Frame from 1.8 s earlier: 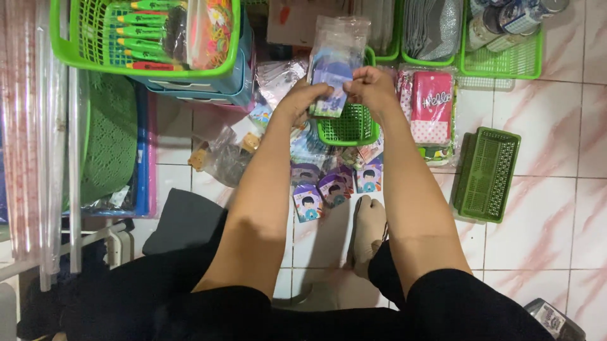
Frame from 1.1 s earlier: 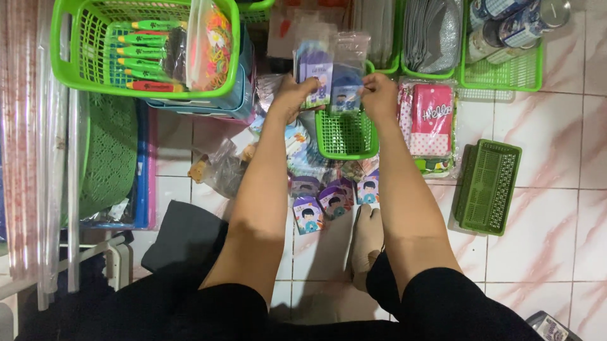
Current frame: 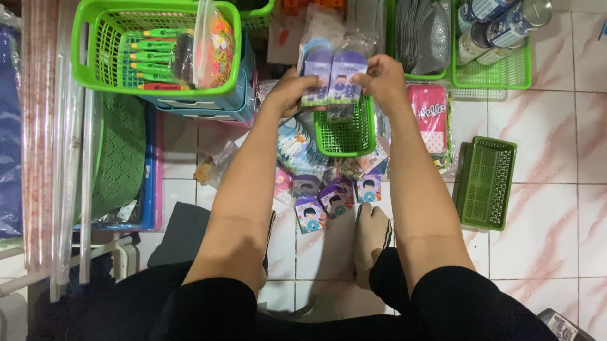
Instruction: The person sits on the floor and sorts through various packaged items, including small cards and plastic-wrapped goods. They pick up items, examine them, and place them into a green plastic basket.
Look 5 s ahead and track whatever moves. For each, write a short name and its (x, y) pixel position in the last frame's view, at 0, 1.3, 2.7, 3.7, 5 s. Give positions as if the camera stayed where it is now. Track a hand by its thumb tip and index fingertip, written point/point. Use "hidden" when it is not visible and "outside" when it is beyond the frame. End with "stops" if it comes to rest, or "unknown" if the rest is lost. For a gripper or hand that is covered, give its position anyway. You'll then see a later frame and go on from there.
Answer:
stack of plastic-wrapped envelope packs: (319, 64) (307, 74) (315, 65) (324, 40) (340, 51)
purple cartoon envelope pack: (347, 76) (342, 87) hidden hidden hidden
purple cartoon envelope pack: (317, 76) (307, 86) (343, 80) (355, 115) (355, 115)
blue Eid Al Fitr envelope pack: hidden hidden (321, 74) (358, 51) (369, 52)
left hand: (322, 80)/(325, 72) (311, 89)/(311, 82) (318, 81)/(317, 72) (330, 54)/(334, 50) (336, 55)/(332, 46)
right hand: (354, 78)/(361, 68) (323, 111)/(364, 86) (354, 77)/(354, 73) (359, 55)/(369, 40) (358, 63)/(360, 46)

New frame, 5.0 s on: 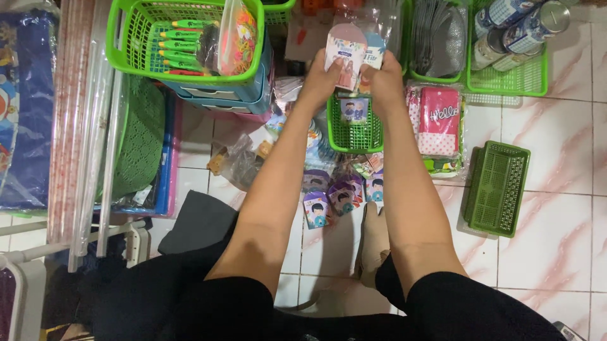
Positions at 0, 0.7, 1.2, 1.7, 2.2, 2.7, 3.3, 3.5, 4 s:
stack of plastic-wrapped envelope packs: (345, 55) (338, 60) (323, 72) (315, 75) (299, 82) (308, 100) (313, 86) (316, 94) (368, 75)
blue Eid Al Fitr envelope pack: (373, 57) (365, 67) (398, 69) (378, 88) (359, 95) (356, 100) (338, 95) hidden hidden
bundle of white and pink envelope packs: (286, 92) (286, 92) (286, 92) hidden hidden hidden hidden hidden (303, 97)
left hand: (340, 58)/(337, 50) (336, 63)/(329, 55) (321, 79)/(318, 75) (313, 79)/(308, 75) (294, 83)/(290, 76) (303, 106)/(298, 99) (308, 86)/(306, 79) (311, 94)/(307, 83) (308, 119)/(300, 98)
right hand: (361, 67)/(364, 51) (369, 64)/(374, 64) (403, 78)/(412, 75) (387, 94)/(394, 87) (367, 97)/(370, 88) (364, 96)/(365, 90) (336, 98)/(338, 87) (330, 89)/(325, 90) (366, 85)/(371, 75)

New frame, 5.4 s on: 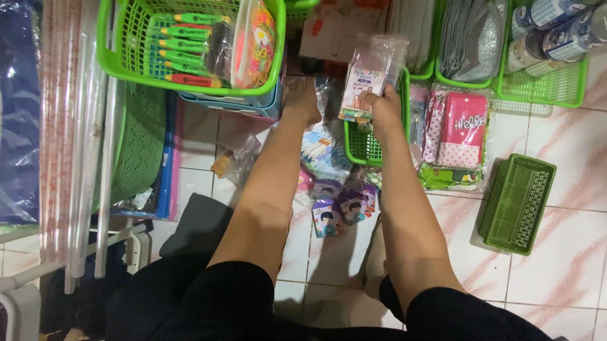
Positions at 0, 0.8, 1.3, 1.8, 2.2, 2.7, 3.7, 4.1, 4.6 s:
stack of plastic-wrapped envelope packs: (368, 83) (415, 6) (474, 1) (479, 11) (441, 38) (434, 71) (351, 42) (409, 79) (408, 96)
bundle of white and pink envelope packs: (311, 95) (404, 8) (469, 4) (473, 15) (440, 41) (464, 79) (510, 66) hidden hidden
left hand: (314, 115)/(307, 82) (406, 53)/(363, 19) (434, 22)/outside (458, 15)/(442, 3) (422, 69)/(390, 43) (388, 86)/(384, 44) (353, 57)/(361, 46) (396, 92)/(428, 88) (403, 125)/(414, 90)
right hand: (365, 96)/(369, 84) (406, 36)/(427, 26) (467, 16)/outside outside/(525, 9) (441, 90)/(476, 45) (454, 107)/(466, 60) (502, 90)/(549, 44) (393, 155)/(440, 135) (443, 104)/(530, 79)

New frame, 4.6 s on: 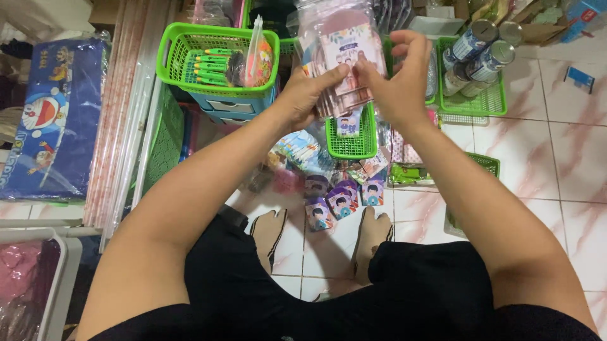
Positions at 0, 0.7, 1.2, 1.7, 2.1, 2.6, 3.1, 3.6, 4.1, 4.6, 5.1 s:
stack of plastic-wrapped envelope packs: (345, 59) (352, 61) (359, 66) (375, 65) (391, 63) (356, 69) (352, 57) (362, 65) (364, 60) (351, 57) (354, 60)
blue Eid Al Fitr envelope pack: hidden hidden (331, 48) (330, 70) (295, 47) hidden hidden hidden hidden hidden hidden
pink Eid envelope pack: hidden hidden hidden hidden hidden hidden hidden hidden hidden (357, 60) (374, 60)
left hand: (344, 68)/(351, 62) (330, 59)/(344, 61) (334, 52)/(344, 50) (325, 51)/(324, 56) (277, 25)/(273, 27) (359, 61)/(354, 51) (360, 69)/(343, 41) (374, 118)/(347, 28) (383, 95)/(342, 21) (362, 63)/(358, 54) (354, 74)/(345, 51)
right hand: (364, 63)/(394, 38) (372, 63)/(372, 58) (364, 78)/(356, 68) (375, 71)/(365, 55) (394, 63)/(386, 47) (360, 77)/(367, 55) (395, 73)/(377, 80) (401, 46)/(348, 51) (404, 42)/(365, 36) (395, 44)/(388, 53) (384, 56)/(389, 55)

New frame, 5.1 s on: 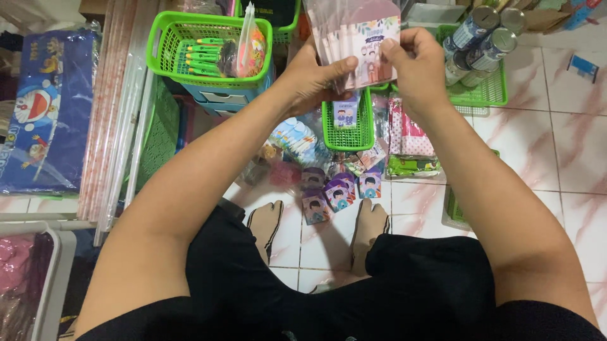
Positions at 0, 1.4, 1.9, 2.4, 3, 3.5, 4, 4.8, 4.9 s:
stack of plastic-wrapped envelope packs: (355, 45) (317, 135) (328, 120) (332, 131) (322, 127) (312, 128) (316, 125) (309, 114) (311, 109)
pink Eid envelope pack: (376, 45) (353, 145) (349, 153) hidden hidden hidden hidden hidden hidden
pink Eid envelope pack: hidden (322, 140) (332, 120) (334, 134) (343, 132) (346, 139) (344, 126) (343, 120) (341, 121)
pink Eid envelope pack: hidden hidden hidden hidden hidden (318, 135) (321, 136) (315, 126) (316, 122)
left hand: (355, 60)/(346, 36) (319, 147)/(310, 129) (328, 124)/(316, 112) (331, 140)/(325, 126) (329, 138)/(324, 128) (318, 134)/(313, 128) (321, 135)/(317, 128) (317, 126)/(313, 118) (317, 120)/(314, 114)
right hand: (385, 42)/(391, 41) (362, 147)/(365, 144) (358, 149)/(363, 145) (354, 131)/(353, 126) (356, 131)/(356, 127) (354, 145)/(356, 140) (327, 160)/(349, 148) (336, 153)/(344, 138) (342, 143)/(347, 136)

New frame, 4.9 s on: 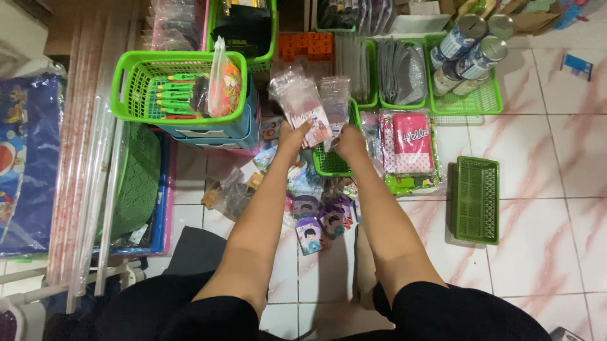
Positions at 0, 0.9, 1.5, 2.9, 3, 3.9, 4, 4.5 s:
stack of plastic-wrapped envelope packs: (303, 110) (294, 115) (304, 122) (324, 93) (320, 93) (302, 121) stops
pink Eid envelope pack: (336, 119) (333, 133) (335, 124) (329, 148) (329, 148) hidden hidden hidden
pink Eid envelope pack: (310, 122) (301, 125) (309, 132) (334, 108) (336, 108) (333, 126) stops
left hand: (311, 121)/(307, 114) (302, 121)/(297, 119) (309, 128)/(303, 126) (329, 106)/(320, 95) (323, 105)/(320, 96) (307, 127)/(299, 125) stops
right hand: (338, 141)/(343, 134) (337, 147)/(340, 141) (323, 152)/(345, 138) (342, 115)/(349, 110) (345, 112)/(352, 109) (328, 149)/(343, 139) (319, 154)/(344, 142) (319, 155)/(350, 130)

